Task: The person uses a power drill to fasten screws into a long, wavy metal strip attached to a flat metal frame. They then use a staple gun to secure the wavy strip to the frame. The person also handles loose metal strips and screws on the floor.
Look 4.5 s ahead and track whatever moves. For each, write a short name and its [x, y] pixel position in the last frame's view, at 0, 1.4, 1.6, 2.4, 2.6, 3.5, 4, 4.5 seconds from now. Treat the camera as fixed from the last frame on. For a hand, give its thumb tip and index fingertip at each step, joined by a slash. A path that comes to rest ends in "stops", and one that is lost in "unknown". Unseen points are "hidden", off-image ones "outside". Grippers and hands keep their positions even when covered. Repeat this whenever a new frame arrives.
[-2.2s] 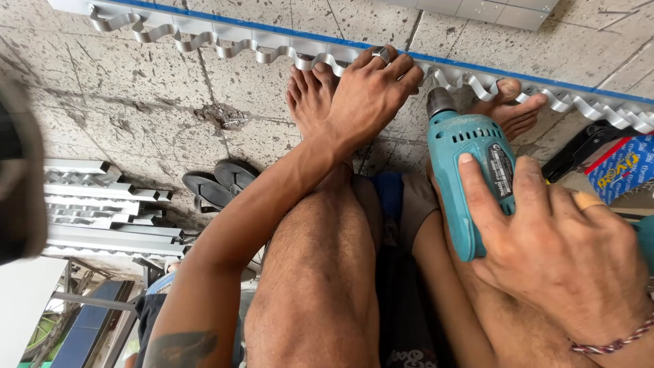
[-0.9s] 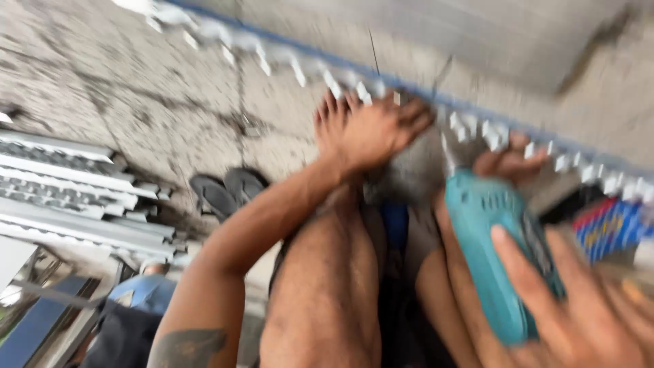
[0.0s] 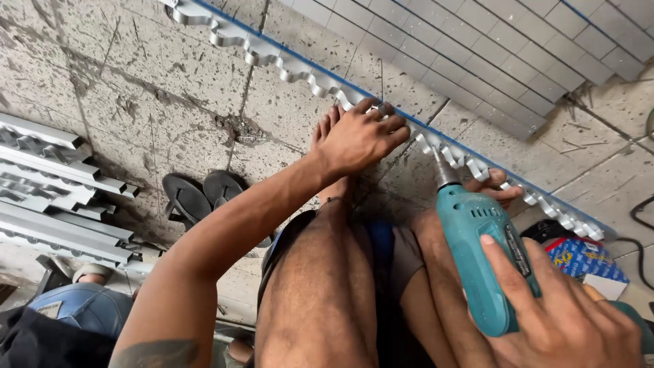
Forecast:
teal power drill: [485, 250] [454, 218] [455, 218] [451, 219] [449, 220] [434, 214] [431, 223] [427, 232]
blue-edged metal bar with wavy strip: [414, 131] [413, 124] [414, 123] [418, 125] [414, 122] [385, 121] [356, 138] [382, 152]
left hand: [402, 145]/[400, 132] [393, 135]/[395, 124] [392, 135]/[397, 123] [395, 132]/[397, 123] [396, 134]/[401, 122] [391, 133]/[381, 126] [361, 149]/[363, 153] [385, 163]/[382, 155]
right hand: [461, 311]/[492, 242] [471, 294]/[456, 208] [473, 294]/[456, 206] [458, 265]/[448, 204] [462, 259]/[451, 198] [458, 220]/[426, 198] unknown

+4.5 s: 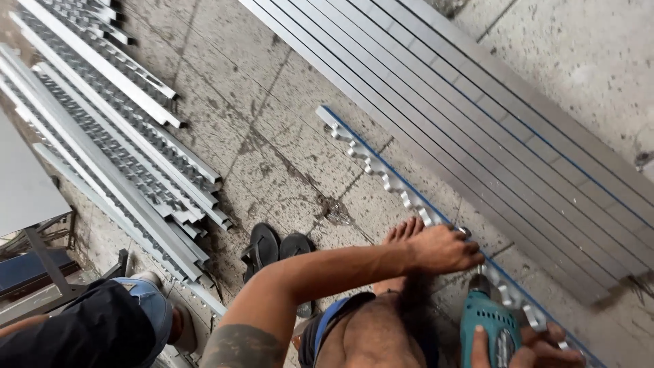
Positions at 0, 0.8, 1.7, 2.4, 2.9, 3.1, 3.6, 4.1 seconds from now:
teal power drill: [490, 335] [499, 315] [481, 309] [471, 288] [448, 279] [438, 283] stops
blue-edged metal bar with wavy strip: [470, 250] [489, 241] [468, 228] [467, 224] [460, 223] [441, 212] [448, 213] [453, 224]
left hand: [470, 260]/[470, 253] [475, 239]/[473, 232] [463, 225]/[456, 218] [461, 223]/[457, 217] [453, 220]/[450, 216] [447, 223]/[448, 223] [457, 224]/[452, 221] [454, 226]/[448, 221]
right hand: [482, 336]/[545, 334] [493, 353]/[500, 298] [481, 353]/[485, 296] [461, 323]/[476, 275] [442, 309]/[450, 263] [425, 303]/[443, 273] [456, 305]/[438, 275] [421, 322]/[438, 271]

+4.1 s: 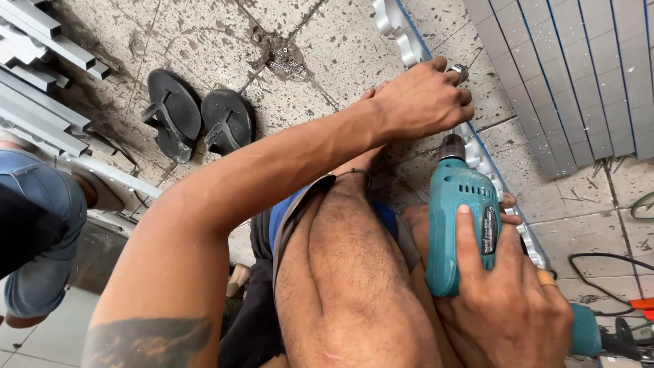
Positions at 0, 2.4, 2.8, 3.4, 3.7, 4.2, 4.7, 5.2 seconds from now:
teal power drill: [462, 223] hidden [549, 361] [550, 256] [548, 240] [546, 240] [553, 234] [549, 231]
blue-edged metal bar with wavy strip: [455, 112] [485, 100] [540, 120] [549, 119] [556, 121] [550, 120] [551, 125] [545, 126]
left hand: [456, 117]/[449, 107] [494, 81]/[493, 85] [526, 105]/[542, 97] [533, 101]/[541, 98] [533, 104]/[545, 100] [535, 105]/[542, 99] [534, 109]/[537, 101] [522, 111]/[541, 113]

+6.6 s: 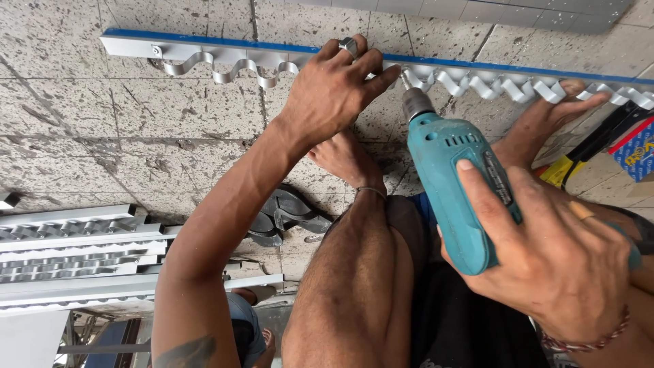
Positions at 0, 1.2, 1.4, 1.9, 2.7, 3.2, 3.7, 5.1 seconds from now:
teal power drill: [462, 186] [430, 219] [417, 199] [406, 191] [388, 191] [386, 193] [371, 198] [387, 192]
blue-edged metal bar with wavy strip: [411, 70] [382, 74] [378, 76] [377, 69] [371, 67] [368, 65] [364, 72] [361, 74]
left hand: [374, 84]/[393, 67] [340, 82]/[338, 73] [338, 86]/[335, 75] [339, 80]/[334, 74] [342, 81]/[339, 73] [341, 80]/[336, 74] [339, 83]/[330, 75] [328, 87]/[334, 70]
right hand: [457, 223]/[467, 162] [452, 278]/[427, 210] [440, 242]/[415, 187] [436, 241]/[397, 176] [418, 238]/[381, 176] [403, 236]/[380, 179] [387, 237]/[360, 180] [393, 231]/[380, 166]

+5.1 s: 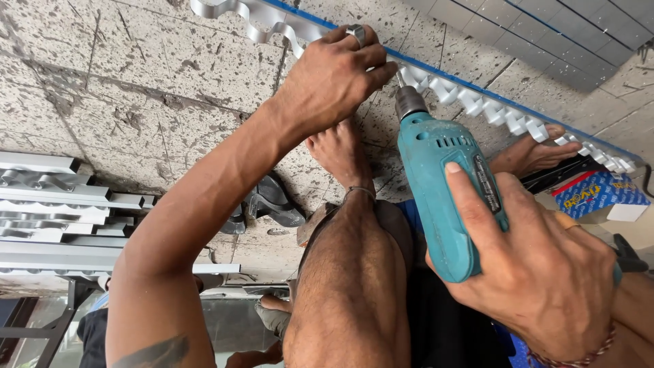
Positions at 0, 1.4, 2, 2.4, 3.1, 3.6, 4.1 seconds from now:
teal power drill: [450, 192] [427, 200] [408, 181] [406, 178] [404, 173] [375, 184] [380, 180]
blue-edged metal bar with wavy strip: [417, 75] [368, 63] [368, 65] [369, 63] [366, 60] [373, 63] [373, 62]
left hand: [380, 79]/[389, 63] [351, 67]/[338, 63] [352, 63]/[340, 61] [353, 63]/[340, 63] [347, 63]/[338, 58] [349, 71]/[342, 60] [347, 66]/[339, 61]
right hand: [442, 231]/[454, 165] [434, 241]/[441, 179] [416, 223]/[417, 159] [417, 217]/[411, 154] [407, 213]/[409, 141] [392, 240]/[368, 165] [394, 223]/[374, 156]

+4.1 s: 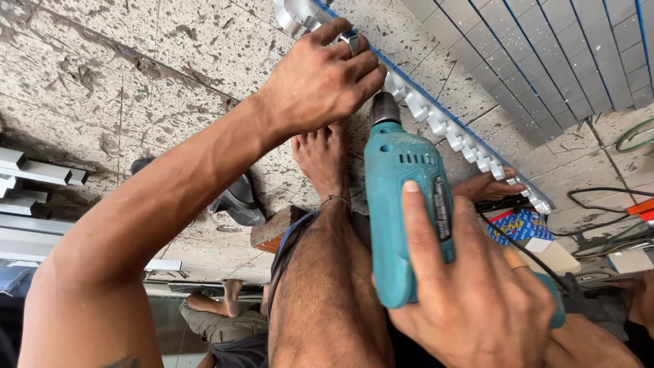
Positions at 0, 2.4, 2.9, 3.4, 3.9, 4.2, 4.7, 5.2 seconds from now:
teal power drill: [409, 206] hidden hidden [599, 326] [576, 302] [552, 279] [534, 266] [535, 258]
blue-edged metal bar with wavy strip: [399, 82] [486, 142] [550, 221] [558, 220] [564, 214] [560, 211] [550, 202] [545, 199]
left hand: [370, 78]/[364, 71] [431, 58]/[429, 62] [479, 174]/[488, 168] [476, 165]/[491, 155] [493, 177]/[502, 171] [493, 177]/[500, 167] [489, 171]/[490, 162] [484, 170]/[485, 161]

